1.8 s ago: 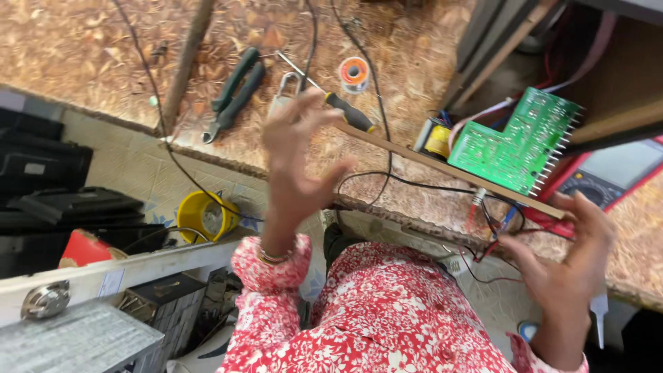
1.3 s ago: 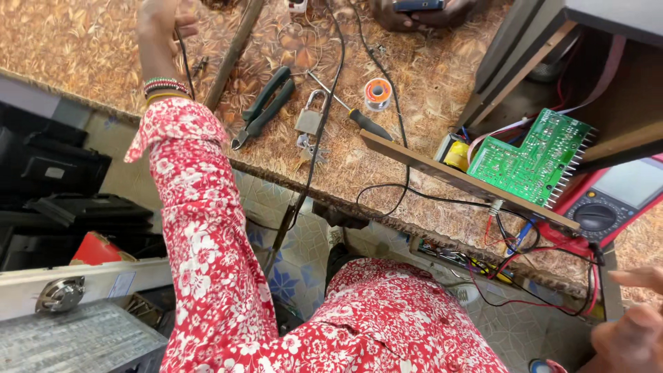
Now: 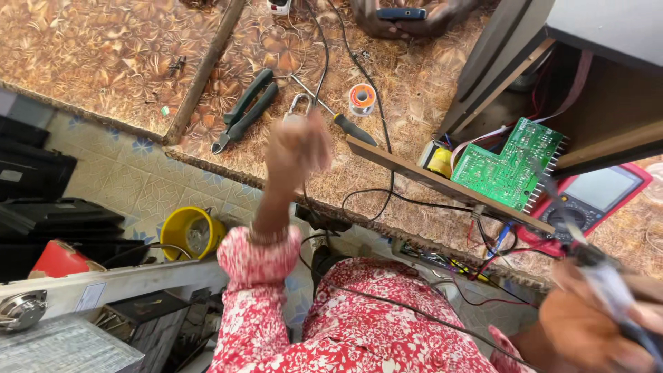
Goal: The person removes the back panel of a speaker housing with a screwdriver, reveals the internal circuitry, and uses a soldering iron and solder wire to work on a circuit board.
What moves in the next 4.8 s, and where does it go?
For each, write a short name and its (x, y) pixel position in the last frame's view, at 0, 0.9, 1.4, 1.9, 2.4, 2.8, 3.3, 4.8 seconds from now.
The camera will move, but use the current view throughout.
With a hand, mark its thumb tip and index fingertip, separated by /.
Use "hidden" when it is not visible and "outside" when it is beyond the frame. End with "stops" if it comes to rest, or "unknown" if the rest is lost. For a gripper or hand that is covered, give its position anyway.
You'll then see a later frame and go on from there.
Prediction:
solder wire spool with orange label: (362, 99) (286, 49) (458, 225) (453, 259) (497, 177) (482, 210) (491, 217) (485, 218)
soldering iron with black handle: (593, 267) (661, 314) (546, 257) (578, 299) (589, 236) (588, 279) (623, 305) (602, 287)
wooden speaker panel with green circuit board: (479, 178) (479, 178) (479, 178) (479, 178) (519, 182) (522, 200) (554, 191) (554, 191)
left hand: (326, 136)/(330, 161) (307, 49)/(298, 29) (466, 267)/(471, 220) (485, 298)/(491, 271) (526, 196)/(519, 176) (517, 211)/(499, 200) (519, 214)/(502, 204) (502, 218)/(499, 204)
right hand: (633, 362)/(634, 299) outside/(587, 329) (478, 284)/(518, 288) (525, 306)/(554, 328) (537, 245)/(555, 249) (576, 319)/(580, 296) (653, 344)/(637, 320) (629, 304)/(640, 305)

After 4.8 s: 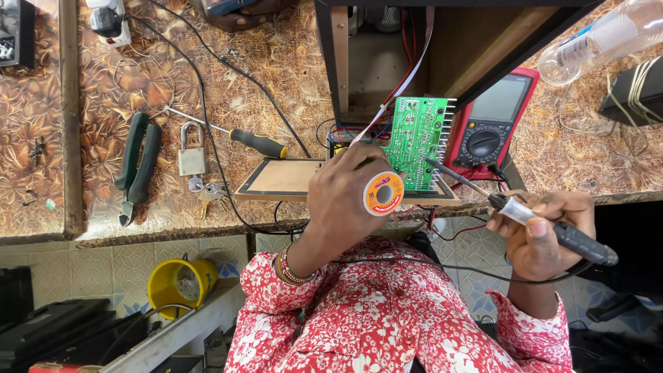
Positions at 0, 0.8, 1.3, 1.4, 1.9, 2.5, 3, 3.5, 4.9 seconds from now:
solder wire spool with orange label: (383, 194) (379, 192) (374, 190) (370, 188) (351, 184) (373, 185) stops
soldering iron with black handle: (514, 210) (513, 208) (530, 207) (532, 206) (534, 204) (532, 204) (532, 206) (538, 204) (518, 200)
left hand: (399, 186)/(389, 175) (405, 178)/(387, 174) (405, 176)/(392, 170) (406, 177)/(393, 169) (392, 170)/(376, 171) (409, 177)/(396, 170) (409, 169)/(396, 164) (410, 167)/(394, 163) (404, 168)/(390, 166)
right hand: (537, 221)/(550, 213) (537, 219)/(549, 211) (558, 219)/(564, 211) (561, 218)/(567, 211) (561, 217)/(568, 209) (558, 217)/(565, 210) (558, 219)/(555, 209) (567, 218)/(555, 203) (544, 204)/(542, 198)

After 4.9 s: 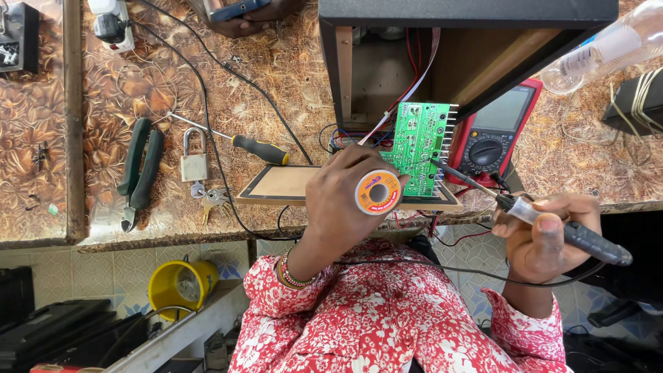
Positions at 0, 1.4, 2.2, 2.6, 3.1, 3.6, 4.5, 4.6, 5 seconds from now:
soldering iron with black handle: (522, 210) (519, 209) (534, 204) (537, 194) (530, 189) (529, 188) (525, 189) (525, 189) (549, 192)
right hand: (549, 216)/(547, 208) (545, 216)/(544, 207) (562, 218)/(560, 201) (575, 200)/(566, 187) (560, 193)/(559, 182) (557, 192)/(556, 183) (554, 195)/(552, 182) (553, 196)/(554, 182) (582, 199)/(576, 190)

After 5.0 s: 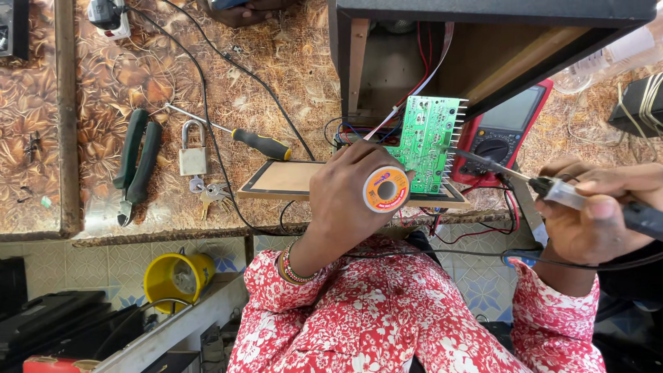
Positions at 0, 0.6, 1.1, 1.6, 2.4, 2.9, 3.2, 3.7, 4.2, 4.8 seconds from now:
soldering iron with black handle: (559, 193) (522, 219) (510, 226) (485, 236) (479, 243) (472, 244) (468, 245) (468, 243) (491, 254) (487, 240)
right hand: (594, 201)/(586, 192) (550, 231)/(539, 223) (530, 243)/(521, 231) (488, 255)/(486, 248) (478, 263)/(489, 249) (466, 267)/(475, 253) (461, 266)/(468, 251) (462, 264)/(470, 252) (498, 280)/(505, 263) (501, 264)/(505, 246)

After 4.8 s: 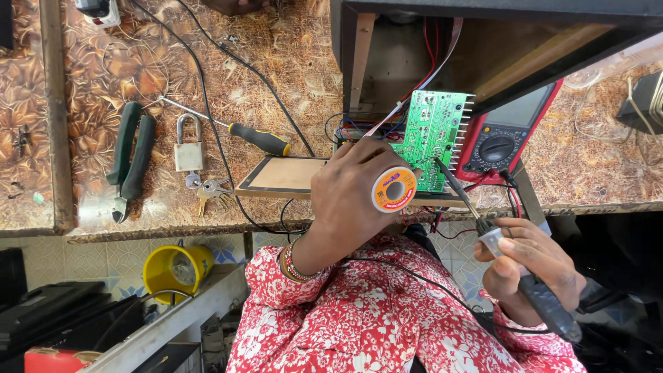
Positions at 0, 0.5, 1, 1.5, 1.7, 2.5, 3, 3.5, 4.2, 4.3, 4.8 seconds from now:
soldering iron with black handle: (494, 240) (495, 239) (499, 242) (522, 234) (521, 234) (534, 214) (527, 219) (527, 219) (536, 225) (536, 223) (524, 219)
right hand: (509, 266)/(512, 247) (505, 260)/(507, 238) (513, 263)/(503, 244) (549, 256)/(547, 234) (547, 254)/(544, 233) (567, 222)/(556, 214) (557, 230)/(550, 218) (559, 230)/(553, 217) (571, 231)/(555, 220) (570, 232)/(555, 219) (557, 231)/(546, 217)

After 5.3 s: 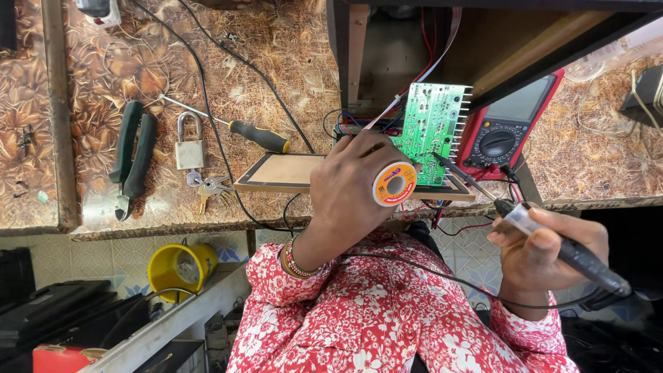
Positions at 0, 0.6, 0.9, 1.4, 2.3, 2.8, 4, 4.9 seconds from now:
solder wire spool with orange label: (395, 184) (395, 185) (396, 186) (385, 186) (390, 177) (394, 178) (387, 174) (386, 175)
soldering iron with black handle: (520, 219) (506, 228) (502, 232) (529, 235) (532, 217) (529, 219) (528, 217) (521, 219)
left hand: (406, 176)/(408, 167) (404, 177)/(406, 168) (407, 178)/(406, 167) (416, 172)/(399, 167) (400, 184)/(390, 176) (397, 184)/(389, 180) (399, 183)/(394, 170) (403, 182)/(387, 175)
right hand: (549, 238)/(546, 216) (526, 250)/(521, 224) (519, 249)/(513, 232) (540, 252)/(545, 233) (564, 224)/(559, 215) (562, 223)/(561, 218) (562, 219)/(564, 216) (551, 223)/(555, 220)

